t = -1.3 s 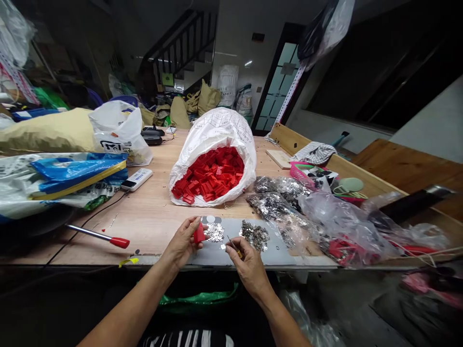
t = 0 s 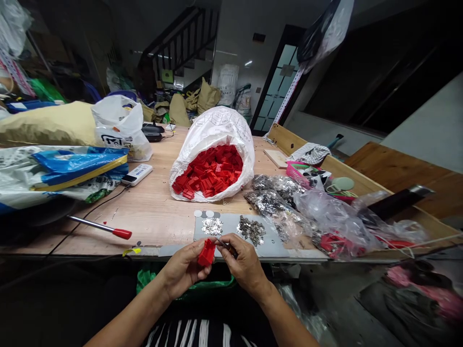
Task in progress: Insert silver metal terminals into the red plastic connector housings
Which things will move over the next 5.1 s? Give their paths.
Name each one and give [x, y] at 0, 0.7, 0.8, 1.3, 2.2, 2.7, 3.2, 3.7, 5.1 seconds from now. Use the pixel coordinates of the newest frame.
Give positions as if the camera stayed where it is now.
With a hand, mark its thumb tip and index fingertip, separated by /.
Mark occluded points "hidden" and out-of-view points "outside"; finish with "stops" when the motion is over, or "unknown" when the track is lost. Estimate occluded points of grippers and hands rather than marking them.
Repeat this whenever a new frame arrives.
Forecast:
red plastic connector housing: [207, 254] [209, 260] [210, 261] [209, 262] [210, 260] [212, 269] [203, 250] stops
small yellow-handled screwdriver: [228, 247] [222, 251] [223, 252] [230, 247] [228, 249] [227, 260] [231, 230] [223, 216] [216, 251]
left hand: [206, 243]/[214, 242] [209, 246]/[215, 251] [210, 247]/[215, 252] [210, 248]/[215, 244] [218, 268]/[219, 248] [213, 279]/[218, 263] [205, 257]/[202, 242] [201, 252]/[198, 239] [202, 246]/[204, 232]
right hand: [220, 246]/[215, 244] [220, 253]/[211, 251] [219, 254]/[211, 253] [221, 249]/[221, 251] [219, 252]/[223, 252] [220, 269]/[219, 255] [221, 231]/[221, 232] [220, 219]/[220, 219] [207, 258]/[207, 257]

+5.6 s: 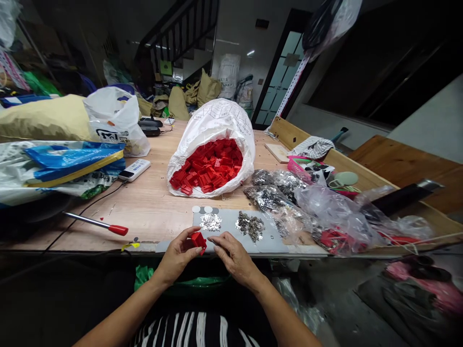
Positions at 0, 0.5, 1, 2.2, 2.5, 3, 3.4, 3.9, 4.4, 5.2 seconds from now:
red plastic connector housing: [198, 242] [202, 238] [204, 243] [204, 242] [200, 238] [201, 239] [200, 238] [196, 242] [199, 249] [189, 279]
small yellow-handled screwdriver: [218, 245] [214, 248] [217, 250] [223, 245] [220, 246] [212, 247] [209, 248] [221, 245] [210, 250] [208, 273]
left hand: [202, 248]/[202, 228] [205, 243]/[206, 224] [205, 247]/[208, 229] [207, 249]/[207, 229] [203, 249]/[205, 234] [203, 247]/[209, 232] [203, 247]/[209, 233] [201, 250]/[203, 238] [195, 242]/[197, 242] [191, 266]/[186, 271]
right hand: [215, 247]/[207, 239] [212, 251]/[205, 248] [212, 254]/[208, 252] [216, 248]/[212, 241] [218, 248]/[211, 240] [215, 249]/[209, 246] [212, 247]/[207, 247] [222, 248]/[215, 245] [208, 256]/[199, 240] [207, 276]/[202, 273]

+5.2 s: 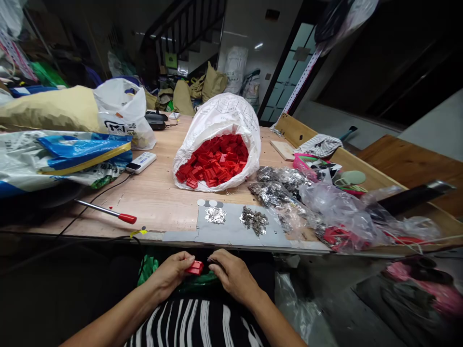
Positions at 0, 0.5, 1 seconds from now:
small yellow-handled screwdriver: [213, 262] [228, 276] [231, 284]
left hand: [197, 255]/[192, 260] [186, 261]/[186, 251] [191, 283]/[189, 279]
right hand: [212, 265]/[208, 263] [224, 278]/[222, 276] [226, 286]/[224, 292]

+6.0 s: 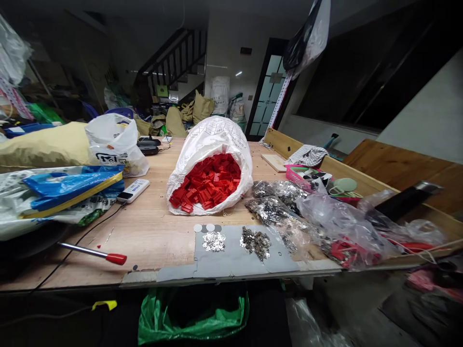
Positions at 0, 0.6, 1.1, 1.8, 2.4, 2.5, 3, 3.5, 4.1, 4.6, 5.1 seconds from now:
red plastic connector housing: hidden hidden hidden [192, 302] [198, 300] [197, 299] [196, 297] [194, 278] [194, 280] [196, 292] [199, 297]
small yellow-handled screwdriver: hidden [240, 241] hidden hidden hidden hidden hidden hidden [225, 270] [214, 276] [211, 282]
silver metal terminal: hidden hidden hidden hidden hidden hidden [235, 249] [232, 248] [207, 276] [204, 275] hidden

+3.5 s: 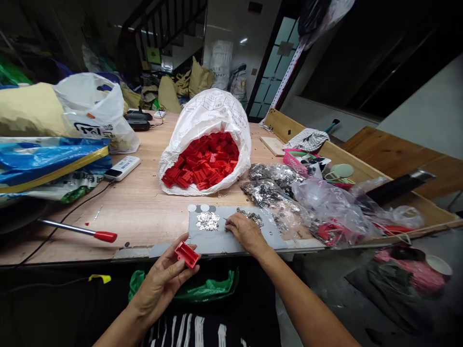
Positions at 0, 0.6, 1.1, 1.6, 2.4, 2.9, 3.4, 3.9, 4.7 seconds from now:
red plastic connector housing: [187, 255] [187, 258] [190, 268] [193, 273] [193, 273] [195, 277] [193, 266] [195, 272] [185, 252]
small yellow-handled screwdriver: hidden [219, 249] [208, 254] [205, 259] [218, 248] [208, 256] [212, 252] [215, 259] [211, 219]
silver metal terminal: [226, 227] [201, 254] [198, 253] hidden hidden hidden hidden hidden hidden
left hand: [184, 255]/[186, 235] [193, 265]/[190, 240] [187, 256]/[198, 257] [191, 259]/[201, 262] [189, 259]/[201, 250] [196, 262]/[204, 253] [198, 276]/[200, 255] [195, 279]/[201, 263] [186, 259]/[183, 243]
right hand: [228, 225]/[226, 226] [207, 252]/[207, 256] [202, 256]/[196, 257] [205, 262]/[194, 263] [205, 254]/[202, 258] [199, 268]/[206, 263] [200, 259]/[205, 254] [202, 271]/[203, 261] [207, 222]/[207, 221]

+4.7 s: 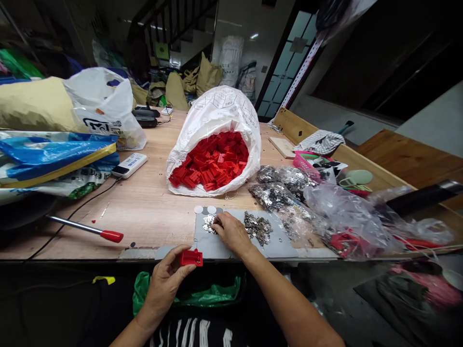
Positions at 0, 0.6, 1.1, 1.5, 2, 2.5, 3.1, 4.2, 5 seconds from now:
red plastic connector housing: [192, 257] [191, 250] [194, 254] [195, 247] [198, 243] [200, 243] [193, 253] [195, 284] hidden
small yellow-handled screwdriver: [218, 223] [213, 246] [212, 256] [217, 248] [211, 249] [208, 250] [212, 261] [227, 234] hidden
silver metal terminal: [211, 226] [203, 245] [201, 262] hidden hidden hidden hidden hidden hidden
left hand: [193, 264]/[190, 247] [190, 251]/[189, 232] [194, 256]/[195, 235] [200, 256]/[197, 238] [203, 249]/[207, 233] [202, 248]/[206, 234] [195, 248]/[195, 246] [198, 283]/[198, 284] [196, 292]/[198, 283]
right hand: [214, 225]/[214, 224] [205, 248]/[203, 250] [202, 266]/[202, 262] [216, 250]/[207, 240] [215, 251]/[209, 248] [212, 251]/[206, 251] [213, 260]/[205, 243] [226, 235]/[221, 238] [218, 183]/[223, 175]

